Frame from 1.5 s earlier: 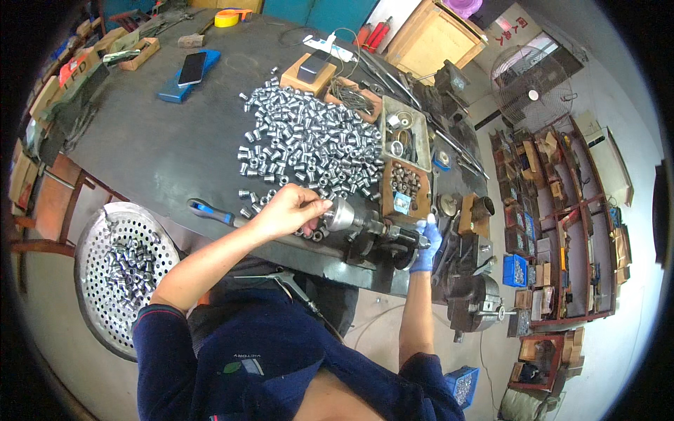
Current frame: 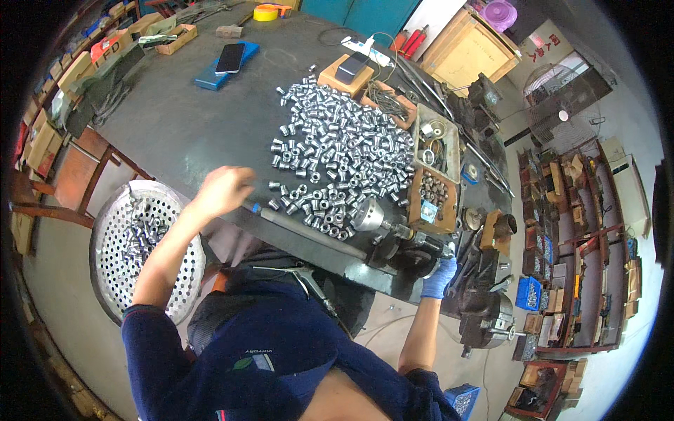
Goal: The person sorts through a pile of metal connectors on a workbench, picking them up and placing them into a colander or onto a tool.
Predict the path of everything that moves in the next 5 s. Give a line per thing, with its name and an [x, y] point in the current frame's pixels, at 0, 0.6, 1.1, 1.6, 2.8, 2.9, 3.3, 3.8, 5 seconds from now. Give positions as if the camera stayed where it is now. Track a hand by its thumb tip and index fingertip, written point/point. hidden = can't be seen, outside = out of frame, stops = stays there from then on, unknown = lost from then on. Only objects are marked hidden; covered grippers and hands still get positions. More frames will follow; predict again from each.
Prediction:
small silver metal connector: [274, 185] [328, 198] [356, 211] [355, 212] [355, 212] [357, 212] [188, 208] hidden hidden
small silver metal connector: [274, 204] [274, 204] [274, 204] [274, 204] [274, 204] [274, 204] [274, 204] [273, 204] [358, 213]
black metal crank handle: [445, 256] [445, 262] [438, 272] [461, 245] [439, 273] [446, 257] [460, 267] [445, 259] [444, 263]
left hand: [249, 189]/[250, 179] [325, 206]/[329, 196] [354, 219]/[361, 209] [352, 216]/[357, 207] [350, 208]/[351, 207] [351, 207]/[352, 205] [184, 210]/[184, 207] [269, 207]/[257, 201] [355, 215]/[361, 209]
right hand: [453, 246]/[444, 239] [454, 251]/[444, 251] [456, 268]/[446, 265] [491, 225]/[477, 227] [459, 265]/[449, 270] [454, 245]/[446, 250] [498, 263]/[483, 261] [450, 255]/[443, 246] [452, 258]/[447, 258]

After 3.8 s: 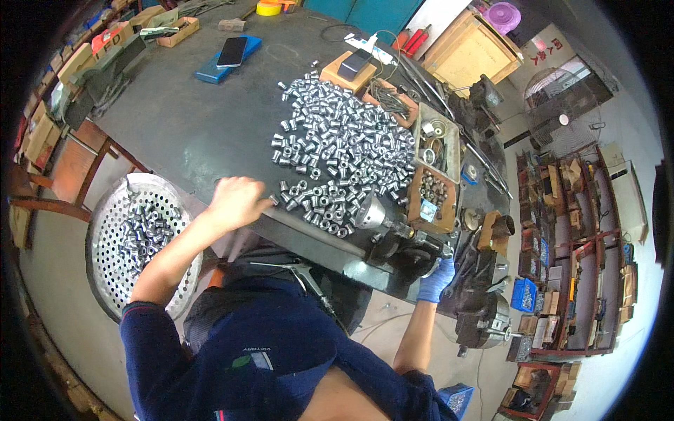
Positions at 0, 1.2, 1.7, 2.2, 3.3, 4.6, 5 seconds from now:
small silver metal connector: [272, 200] [359, 210] [356, 208] [354, 205] [356, 208] hidden hidden
small silver metal connector: hidden hidden hidden hidden hidden [275, 180] [347, 202]
black metal crank handle: [443, 258] [442, 261] [444, 283] [437, 243] [438, 259] stops
left hand: [267, 203]/[256, 197] [355, 212]/[361, 206] [349, 215]/[356, 204] [340, 208]/[343, 197] [347, 204]/[346, 201] [276, 186]/[280, 177] [342, 208]/[348, 198]
right hand: [448, 254]/[441, 245] [450, 257]/[445, 257] [478, 272]/[460, 273] [450, 230]/[439, 234] [448, 248]/[440, 251] stops

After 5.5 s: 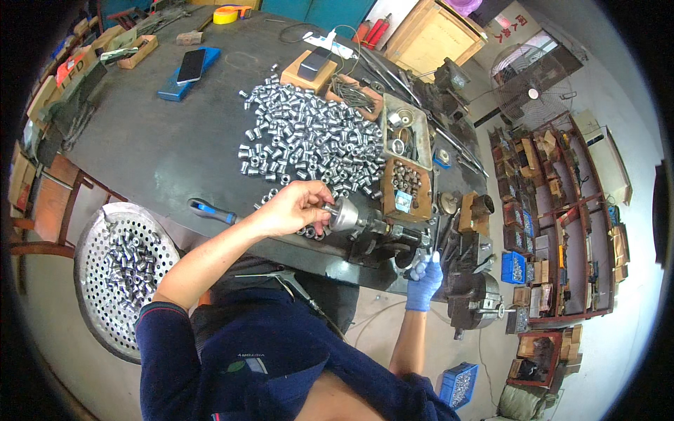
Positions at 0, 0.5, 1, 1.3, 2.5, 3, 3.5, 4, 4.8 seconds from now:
small silver metal connector: [330, 209] [330, 212] [332, 211] [332, 212] [329, 212] [163, 224] hidden hidden hidden
small silver metal connector: hidden hidden hidden hidden hidden hidden hidden [241, 177] [331, 210]
black metal crank handle: [420, 263] [443, 238] [424, 251] [433, 273] [421, 261] [442, 251] [427, 244] [424, 250] [420, 262]
left hand: [328, 216]/[332, 208] [328, 219]/[333, 209] [329, 217]/[333, 209] [328, 218]/[334, 207] [329, 206]/[323, 220] [161, 232]/[163, 223] [217, 177]/[217, 172] [241, 181]/[236, 177] [328, 218]/[334, 207]
right hand: [439, 256]/[428, 258] [474, 218]/[457, 220] [435, 244]/[424, 247] [466, 259]/[448, 260] [440, 252]/[429, 254] [476, 238]/[462, 240] [433, 232]/[424, 230] [434, 240]/[425, 241] [440, 255]/[427, 256]

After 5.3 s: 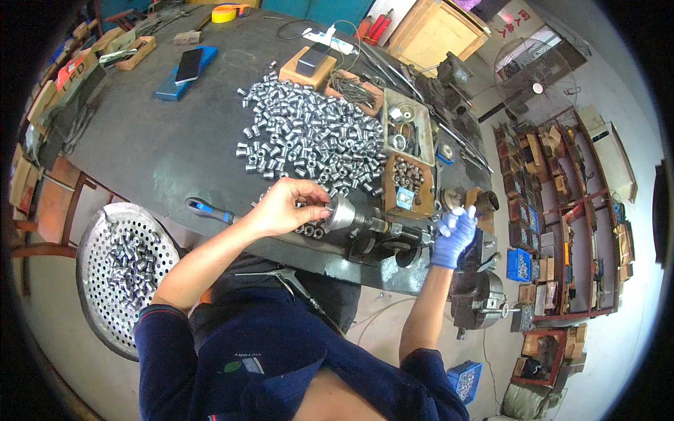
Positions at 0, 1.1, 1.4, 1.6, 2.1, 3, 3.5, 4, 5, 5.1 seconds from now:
small silver metal connector: [329, 208] [325, 211] [327, 206] [257, 200] hidden hidden hidden hidden hidden hidden
black metal crank handle: [443, 230] [429, 273] [428, 233] [441, 230] [427, 248] [429, 245] [423, 262] [423, 259] [428, 240] [427, 238]
left hand: [326, 214]/[329, 203] [324, 206]/[326, 208] [321, 202]/[323, 202] [252, 195]/[254, 196] [132, 233]/[127, 227] [314, 210]/[319, 201] [326, 210]/[331, 205] [326, 210]/[330, 206] [325, 217]/[330, 205] [325, 216]/[331, 205]
right hand: [474, 212]/[459, 213] [465, 258]/[446, 260] [437, 216]/[428, 221] [468, 211]/[457, 213] [437, 242]/[428, 242] [433, 239]/[426, 234] [441, 252]/[430, 253] [440, 247]/[431, 249] [431, 223]/[421, 227] [431, 221]/[422, 226]

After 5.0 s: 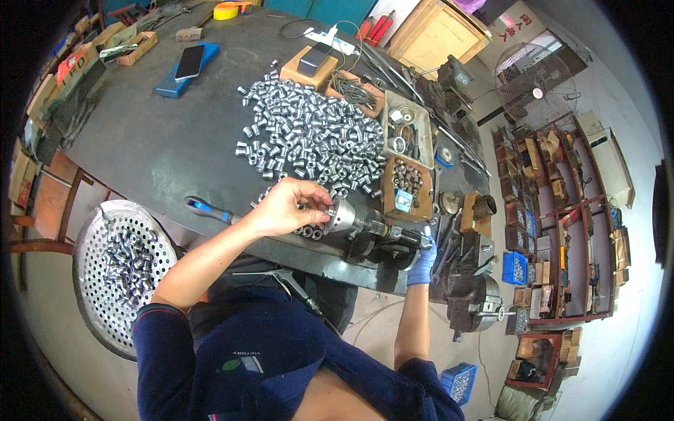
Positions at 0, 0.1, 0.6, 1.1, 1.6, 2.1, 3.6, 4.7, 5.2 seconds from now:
small silver metal connector: [330, 212] [329, 211] [325, 209] [323, 207] [126, 245] hidden hidden hidden hidden
small silver metal connector: hidden hidden hidden hidden hidden [238, 148] [330, 210] [326, 212] [293, 201]
black metal crank handle: [427, 243] [426, 241] [439, 262] [428, 232] [421, 268] [423, 241] [434, 231] [436, 264] [437, 229]
left hand: [325, 219]/[331, 206] [326, 218]/[331, 206] [322, 209]/[324, 204] [314, 203]/[316, 200] [129, 243]/[125, 239] [236, 157]/[237, 148] [323, 221]/[333, 205] [322, 209]/[325, 207] [285, 198]/[288, 195]
right hand: [430, 226]/[420, 230] [430, 224]/[420, 229] [477, 247]/[459, 248] [442, 211]/[434, 215] [448, 259]/[433, 259] [432, 236]/[423, 227] [462, 211]/[447, 215] [475, 253]/[455, 256] [458, 208]/[445, 212]

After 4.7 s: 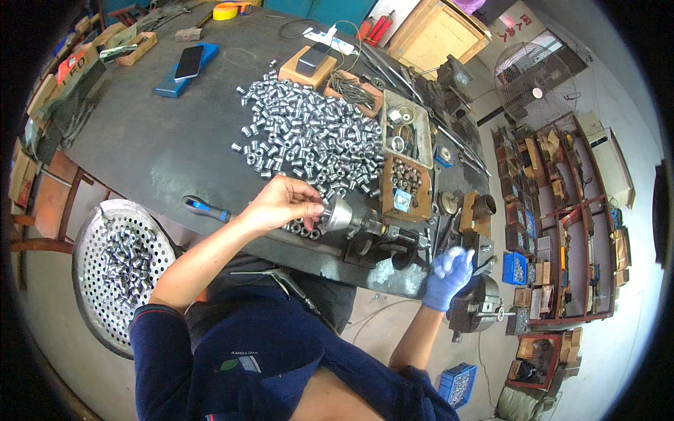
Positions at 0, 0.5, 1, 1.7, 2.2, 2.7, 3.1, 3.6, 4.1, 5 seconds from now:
small silver metal connector: [324, 212] [291, 200] hidden hidden hidden hidden hidden hidden hidden hidden
small silver metal connector: [236, 147] [236, 147] [236, 147] [230, 153] [320, 207] [323, 209] [328, 210] [326, 207] [324, 207] [124, 243]
black metal crank handle: [435, 264] [436, 229] [421, 259] [424, 250] [424, 253] [429, 275] [433, 233] [425, 245] [440, 261] [423, 275]
left hand: [320, 208]/[323, 206] [283, 197]/[286, 194] [115, 246]/[110, 240] [228, 162]/[233, 152] [321, 213]/[327, 205] [321, 216]/[329, 205] [323, 217]/[330, 204] [325, 216]/[329, 205] [322, 207]/[324, 204] [126, 246]/[123, 243]
right hand: [474, 253]/[454, 256] [457, 208]/[445, 211] [436, 251]/[425, 249] [429, 244]/[422, 240] [432, 246]/[424, 242] [463, 261]/[444, 264] [462, 216]/[446, 218] [429, 228]/[418, 227] [477, 247]/[456, 249] [453, 264]/[441, 265]

